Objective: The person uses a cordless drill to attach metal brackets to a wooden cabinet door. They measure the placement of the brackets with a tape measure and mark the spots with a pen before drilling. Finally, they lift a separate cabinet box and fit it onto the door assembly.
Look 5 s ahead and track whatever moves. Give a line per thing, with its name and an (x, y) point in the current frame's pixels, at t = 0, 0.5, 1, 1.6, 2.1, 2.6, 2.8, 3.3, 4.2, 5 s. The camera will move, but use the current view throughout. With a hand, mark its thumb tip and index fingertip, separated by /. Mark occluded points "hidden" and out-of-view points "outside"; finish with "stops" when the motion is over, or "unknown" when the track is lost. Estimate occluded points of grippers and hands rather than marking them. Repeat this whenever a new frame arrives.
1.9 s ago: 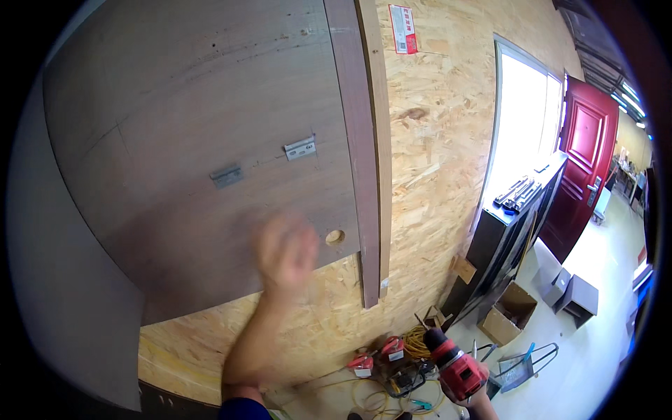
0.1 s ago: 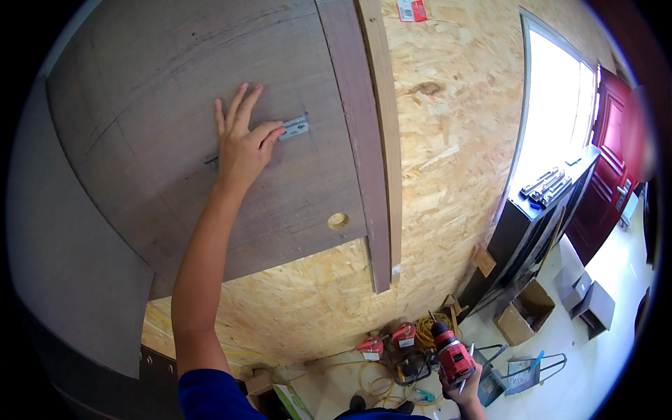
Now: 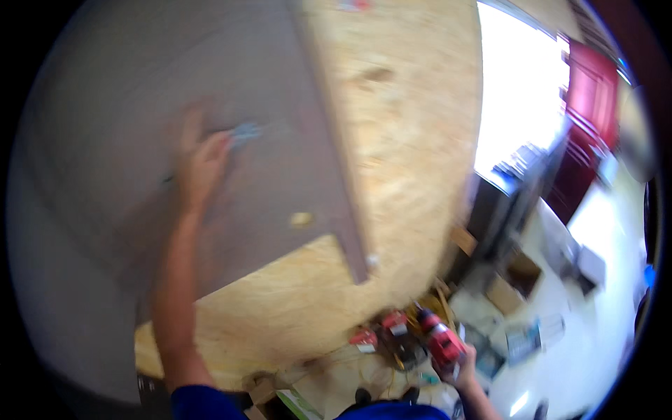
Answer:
red cordless drill: (442, 341) (415, 348) (407, 369) outside hidden outside hidden hidden outside outside
white marker pen: (456, 350) (471, 353) hidden hidden hidden hidden hidden hidden hidden hidden
left hand: (225, 142)/(222, 138) (401, 389)/(427, 341) (396, 402)/(432, 337) outside unknown

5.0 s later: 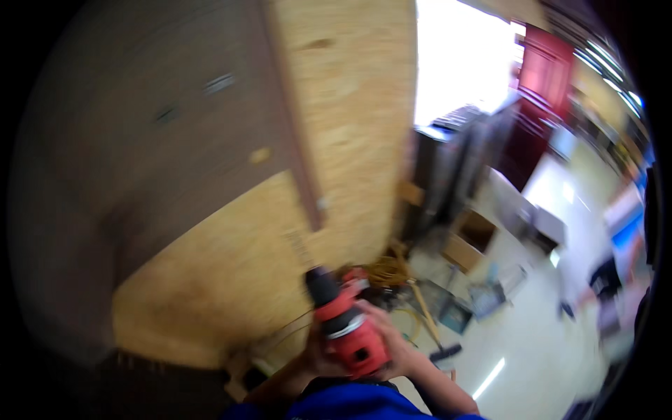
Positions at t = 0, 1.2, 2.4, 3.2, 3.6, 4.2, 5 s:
red cordless drill: (349, 331) (274, 144) (263, 126) (264, 116) (262, 113) (262, 106) (250, 108)
small metal screw: hidden (226, 95) (217, 96) (214, 93) (205, 94) stops
left hand: (327, 324)/(344, 296) (175, 95)/(180, 91) (171, 147)/(173, 143) (194, 100)/(190, 90) (198, 96)/(200, 88) (205, 101)/(205, 88) (205, 97)/(204, 96)
right hand: (361, 357)/(358, 313) (264, 172)/(254, 152) (254, 157)/(245, 131) (254, 148)/(249, 127) (258, 142)/(249, 124) (256, 143)/(259, 111) (249, 143)/(245, 109)

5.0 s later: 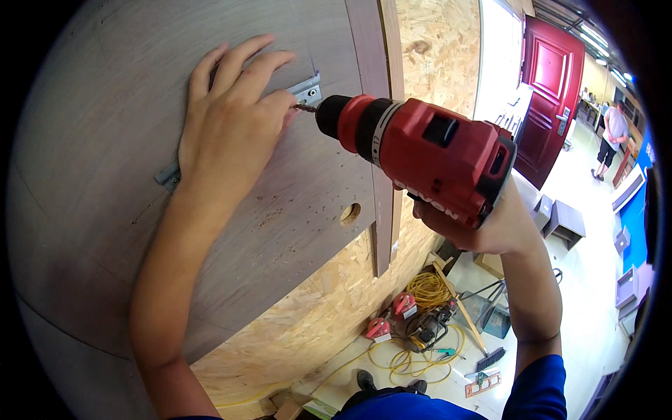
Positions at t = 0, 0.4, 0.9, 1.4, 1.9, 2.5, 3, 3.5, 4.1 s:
red cordless drill: (428, 152) (428, 156) (429, 157) (426, 156) (436, 156) (446, 138) (437, 146) (405, 133) (415, 196)
small metal screw: (296, 106) (297, 101) (294, 103) (292, 104) (274, 105) (268, 114) (263, 115) (280, 119) (315, 129)
left hand: (284, 109)/(282, 108) (284, 109)/(279, 107) (285, 111)/(278, 110) (284, 113)/(277, 111) (249, 100)/(264, 87) (80, 108)/(87, 89) (76, 105)/(78, 85) (63, 78)/(66, 58) (193, 194)/(201, 168)
right hand: (424, 221)/(421, 155) (419, 220)/(418, 157) (416, 225)/(416, 169) (417, 223)/(416, 163) (423, 228)/(418, 185) (436, 220)/(430, 176) (430, 225)/(427, 161) (424, 203)/(414, 150) (416, 245)/(408, 211)

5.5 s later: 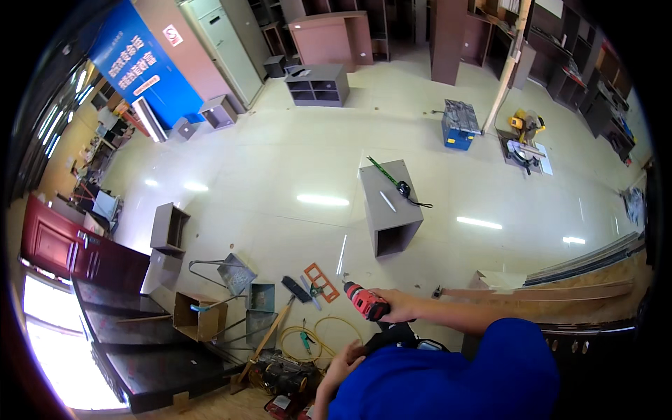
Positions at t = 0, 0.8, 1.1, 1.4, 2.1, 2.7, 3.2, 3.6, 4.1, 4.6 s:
red cordless drill: (368, 301) (339, 236) (342, 215) (337, 226) (319, 293) (313, 321) (320, 285) stops
white marker pen: (387, 201) (387, 201) (387, 201) (387, 201) (384, 197) (349, 245) (336, 260) (327, 259) stops
black tape measure with green blade: (403, 189) (403, 189) (403, 189) (402, 193) (382, 214) (350, 260) (334, 270) (328, 267) stops
gray open cabinet box: (391, 206) (391, 206) (391, 206) (391, 206) (391, 206) (391, 206) (391, 206) (391, 206) (391, 206) (398, 220)
left hand: (367, 361)/(358, 340) (348, 258)/(337, 230) (348, 228)/(339, 218) (349, 231)/(339, 227) (335, 290)/(319, 298) (321, 329)/(306, 324) (325, 291)/(313, 285) (323, 282)/(313, 277) (349, 219)/(346, 218) (372, 240)/(383, 238)
right hand: (378, 320)/(364, 296) (379, 258)/(370, 240) (404, 227)/(404, 210) (398, 201)/(406, 191) (385, 220)/(388, 213) (350, 268)/(352, 265) (334, 274)/(335, 269) (331, 270)/(328, 261) (375, 184)/(375, 176) (402, 170)/(404, 170)

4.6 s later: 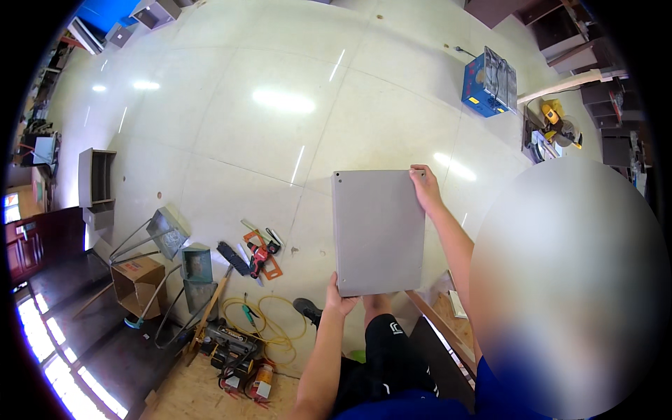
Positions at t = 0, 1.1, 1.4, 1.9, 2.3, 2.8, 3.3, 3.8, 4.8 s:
gray open cabinet box: (379, 232) (365, 248) (355, 206) (355, 182) (316, 189) (237, 251) outside outside hidden
left hand: (335, 271)/(351, 267) (361, 302)/(351, 295) (333, 268)/(321, 260) (333, 247)/(326, 240) (289, 222)/(282, 220) (228, 364)/(206, 356) outside unknown
right hand: (414, 172)/(414, 166) (398, 270)/(402, 256) (390, 245)/(392, 238) (383, 221)/(384, 213) (360, 192)/(354, 175) (275, 311)/(255, 293) outside unknown

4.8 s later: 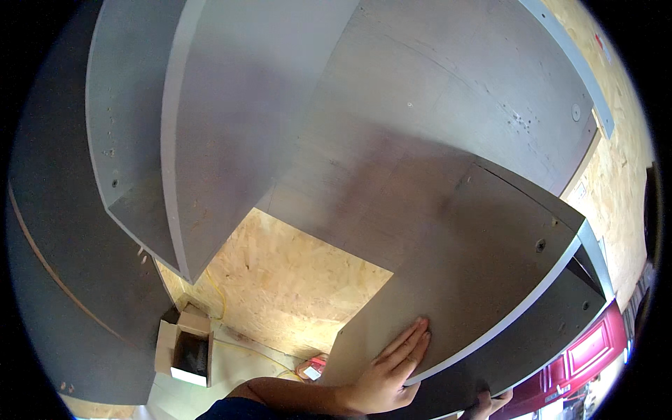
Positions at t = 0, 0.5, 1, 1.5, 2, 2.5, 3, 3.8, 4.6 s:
gray open cabinet box: (478, 294) (472, 297) (471, 306) (457, 305) (441, 281) (439, 285) (420, 274) (406, 290) (457, 293)
left hand: (419, 374)/(427, 333) (417, 374)/(429, 332) (412, 372)/(422, 335) (379, 366)/(386, 349) (366, 361)/(367, 346) (349, 357)/(343, 342) (333, 357)/(332, 345) (342, 372)/(341, 366) (385, 360)/(387, 351)
right hand: (484, 388)/(497, 373) (474, 386)/(493, 374) (471, 387)/(491, 375) (457, 382)/(464, 375) (455, 376)/(471, 361) (448, 379)/(479, 347) (439, 380)/(471, 348) (416, 389)/(433, 367) (460, 375)/(467, 371)

